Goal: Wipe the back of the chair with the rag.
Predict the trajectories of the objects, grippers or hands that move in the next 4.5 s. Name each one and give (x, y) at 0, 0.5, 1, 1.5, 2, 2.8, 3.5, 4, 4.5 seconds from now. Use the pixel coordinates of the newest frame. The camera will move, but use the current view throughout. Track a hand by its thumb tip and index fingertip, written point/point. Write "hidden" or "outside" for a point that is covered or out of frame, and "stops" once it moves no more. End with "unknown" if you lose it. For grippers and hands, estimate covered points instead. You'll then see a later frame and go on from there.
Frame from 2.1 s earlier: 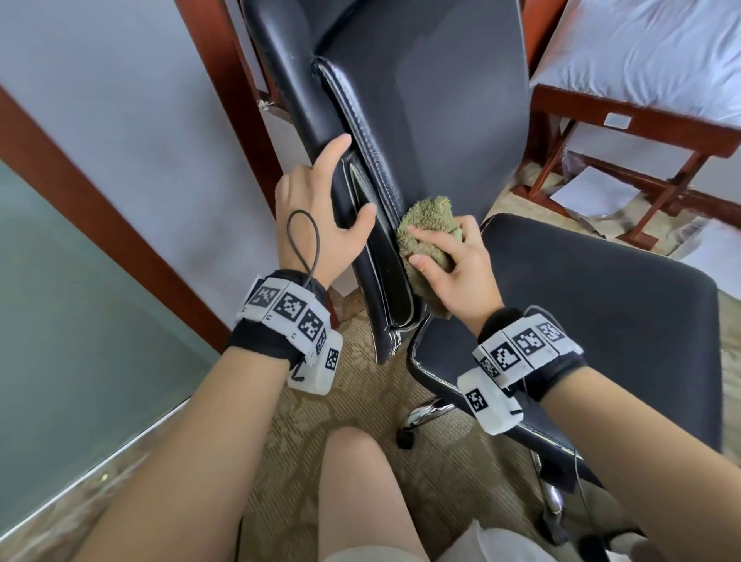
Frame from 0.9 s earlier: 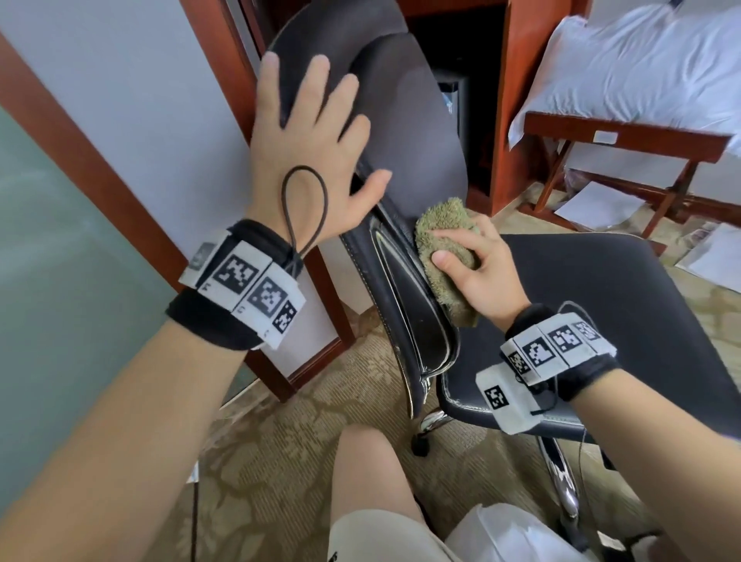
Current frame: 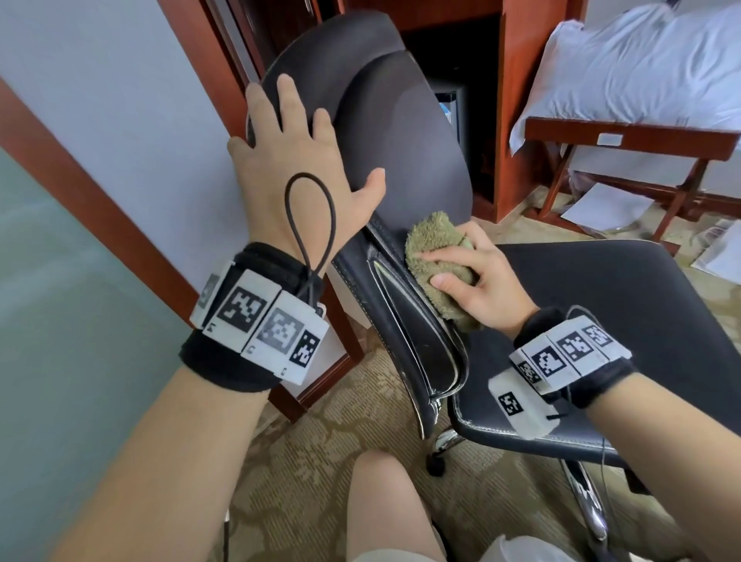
olive green rag: (438, 255) (425, 247) (469, 310) (460, 305) (464, 325) (470, 338) (437, 285) (469, 310) (467, 350)
black leather office chair: (469, 278) (475, 279) (481, 285) (481, 281) (473, 283) (471, 282) (474, 279) (485, 280) (489, 278)
left hand: (373, 164)/(314, 103) (367, 162)/(308, 106) (359, 151)/(309, 110) (352, 155)/(306, 108) (350, 151)/(304, 115) (352, 149)/(302, 115) (355, 142)/(304, 112) (354, 152)/(305, 114) (355, 149)/(303, 116)
right hand: (428, 273)/(417, 247) (414, 265)/(406, 239) (461, 331)/(451, 307) (448, 317)/(444, 290) (453, 333)/(447, 310) (465, 352)/(452, 335) (431, 296)/(420, 276) (462, 319)/(453, 299) (457, 358)/(455, 340)

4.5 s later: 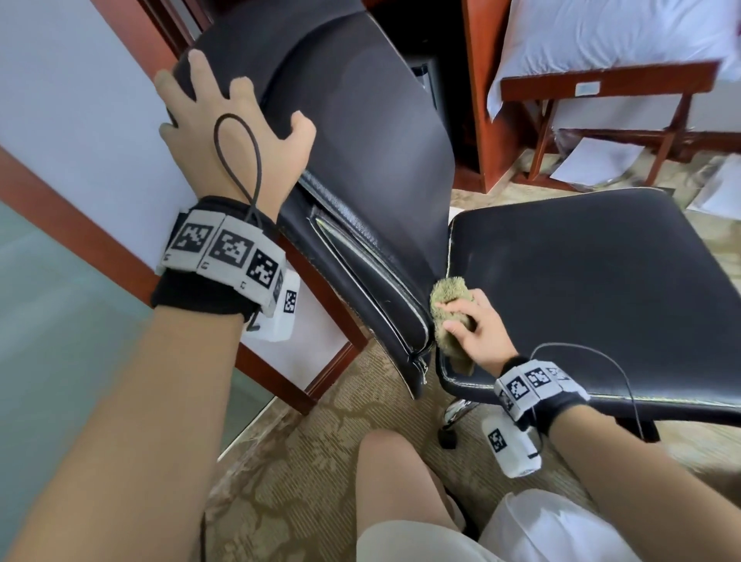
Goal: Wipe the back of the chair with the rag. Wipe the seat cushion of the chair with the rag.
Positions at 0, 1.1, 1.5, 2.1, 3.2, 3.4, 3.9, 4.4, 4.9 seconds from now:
olive green rag: (449, 313) (456, 282) (429, 277) (436, 274) (459, 343) (463, 335) (406, 180) (225, 117) (213, 109)
black leather office chair: (452, 232) (473, 234) (494, 223) (523, 214) (479, 226) (467, 231) (433, 257) (375, 225) (375, 225)
left hand: (289, 114)/(235, 90) (282, 132)/(233, 88) (282, 124)/(233, 91) (281, 112)/(234, 87) (287, 110)/(234, 85) (289, 118)/(234, 85) (246, 95)/(235, 69) (125, 67)/(153, 76) (140, 51)/(131, 60)
right hand: (441, 323)/(436, 304) (450, 290)/(444, 265) (430, 294)/(412, 283) (437, 292)/(421, 278) (451, 348)/(445, 339) (455, 346)/(453, 336) (396, 167)/(392, 135) (230, 130)/(196, 35) (194, 108)/(192, 7)

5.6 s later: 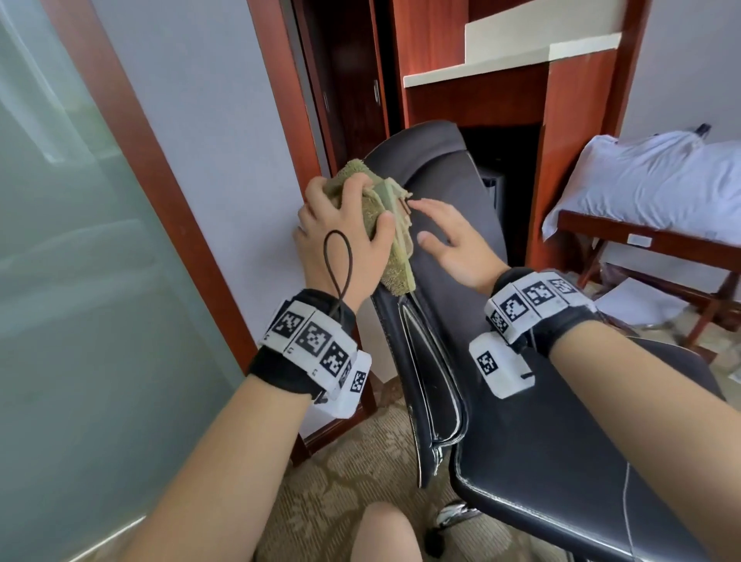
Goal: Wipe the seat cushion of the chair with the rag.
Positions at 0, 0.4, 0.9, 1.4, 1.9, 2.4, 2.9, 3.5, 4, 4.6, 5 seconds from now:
olive green rag: (380, 214) (375, 214) (370, 210) (355, 199) (359, 208) (358, 239) (361, 237) (362, 240) (371, 221) (384, 201) (382, 188)
left hand: (386, 214)/(365, 187) (393, 211)/(359, 160) (394, 223)/(375, 172) (355, 194)/(335, 165) (367, 207)/(339, 168) (365, 248)/(335, 214) (371, 248)/(335, 214) (368, 250)/(331, 218) (372, 215)/(361, 181) (389, 173)/(389, 158) (395, 212)/(378, 168)
right hand: (419, 234)/(409, 204) (399, 243)/(394, 210) (403, 245)/(390, 216) (406, 248)/(394, 216) (401, 252)/(396, 217) (399, 257)/(397, 220) (403, 250)/(397, 216) (400, 251)/(397, 216) (394, 246)/(393, 215) (407, 244)/(397, 212) (400, 250)/(393, 213)

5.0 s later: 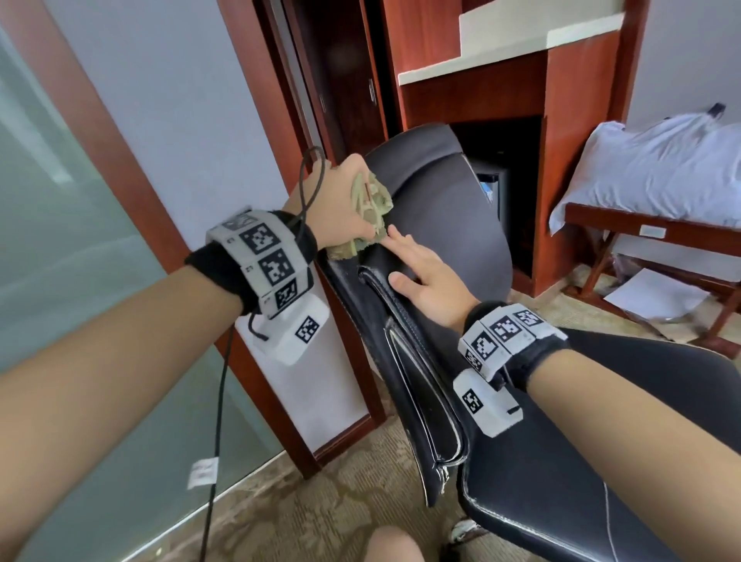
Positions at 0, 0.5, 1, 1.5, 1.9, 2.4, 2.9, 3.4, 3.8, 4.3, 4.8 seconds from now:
olive green rag: (365, 209) (343, 221) (350, 199) (329, 255) (334, 226) (350, 280) (340, 264) (338, 252) (341, 260) (352, 236) (348, 268)
left hand: (379, 234)/(360, 187) (349, 246)/(347, 203) (362, 206)/(347, 172) (350, 291)/(321, 255) (345, 238)/(334, 193) (373, 299)/(335, 265) (353, 277)/(316, 245) (347, 258)/(318, 222) (350, 266)/(321, 229) (362, 266)/(348, 210) (364, 289)/(332, 241)
right hand: (389, 272)/(379, 232) (391, 272)/(378, 232) (393, 272)/(379, 234) (390, 269)/(380, 233) (390, 263)/(382, 231) (387, 263)/(383, 233) (390, 265)/(383, 232) (391, 262)/(385, 229) (394, 266)/(389, 226) (391, 237)/(379, 220) (405, 275)/(396, 242)

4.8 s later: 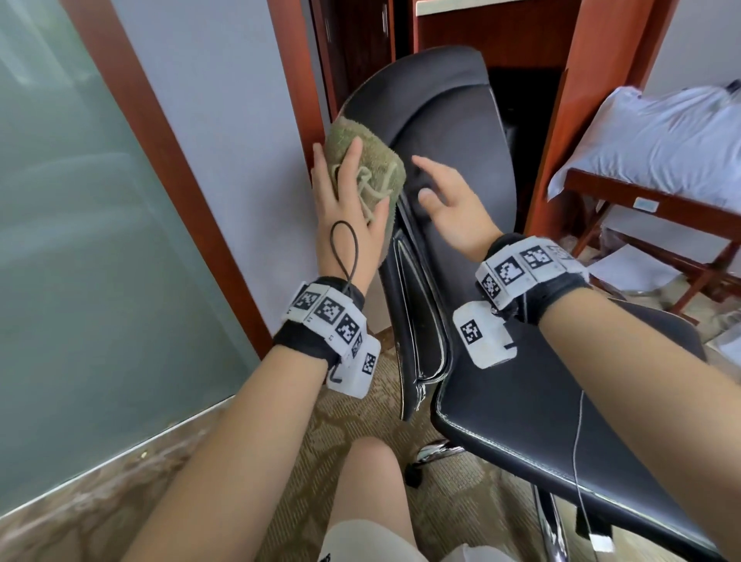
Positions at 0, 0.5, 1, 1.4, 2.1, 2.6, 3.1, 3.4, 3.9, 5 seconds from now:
olive green rag: (366, 174) (360, 176) (355, 156) (360, 186) (444, 163) (431, 154) (429, 179) (437, 172) (429, 182) (447, 162)
left hand: (380, 198)/(354, 142) (370, 196)/(340, 155) (358, 170)/(330, 129) (376, 207)/(315, 172) (382, 179)/(318, 115) (385, 196)/(338, 118) (386, 199)/(336, 120) (383, 198)/(332, 119) (383, 201)/(336, 118) (384, 202)/(332, 113)
right hand: (420, 192)/(415, 158) (418, 212)/(415, 170) (419, 212)/(416, 172) (359, 199)/(365, 155) (453, 149)/(446, 110) (430, 132)/(411, 111) (416, 171)/(399, 145) (412, 130)/(405, 132) (405, 134)/(392, 151) (419, 117)/(415, 123)

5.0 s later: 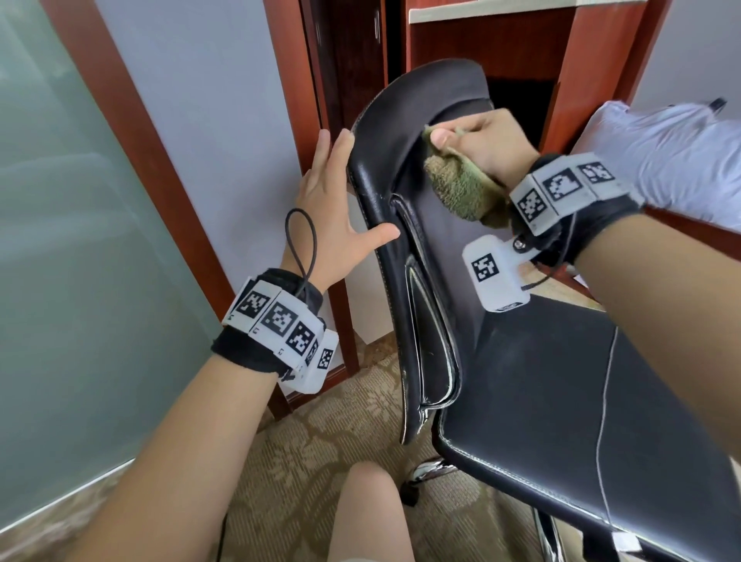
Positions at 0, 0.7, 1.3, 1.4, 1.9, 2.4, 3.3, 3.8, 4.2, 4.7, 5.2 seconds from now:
olive green rag: (459, 183) (430, 238) (430, 233) (441, 241) (445, 254) (382, 185) (377, 199) (384, 203) (378, 192) (377, 193) (370, 191)
left hand: (394, 225)/(340, 131) (390, 229)/(335, 139) (391, 232)/(333, 137) (395, 232)/(336, 134) (358, 218)/(342, 131) (386, 210)/(364, 191) (358, 171)/(358, 175) (362, 219)/(357, 198) (399, 209)/(344, 176) (389, 204)/(350, 163) (385, 196)/(357, 156)
right hand: (430, 135)/(425, 141) (406, 191)/(401, 210) (406, 181)/(391, 196) (413, 188)/(392, 176) (423, 220)/(408, 199) (393, 155)/(367, 96) (377, 213)/(382, 116) (387, 206)/(368, 133) (437, 212)/(420, 169) (402, 242)/(404, 176) (407, 248)/(406, 181)

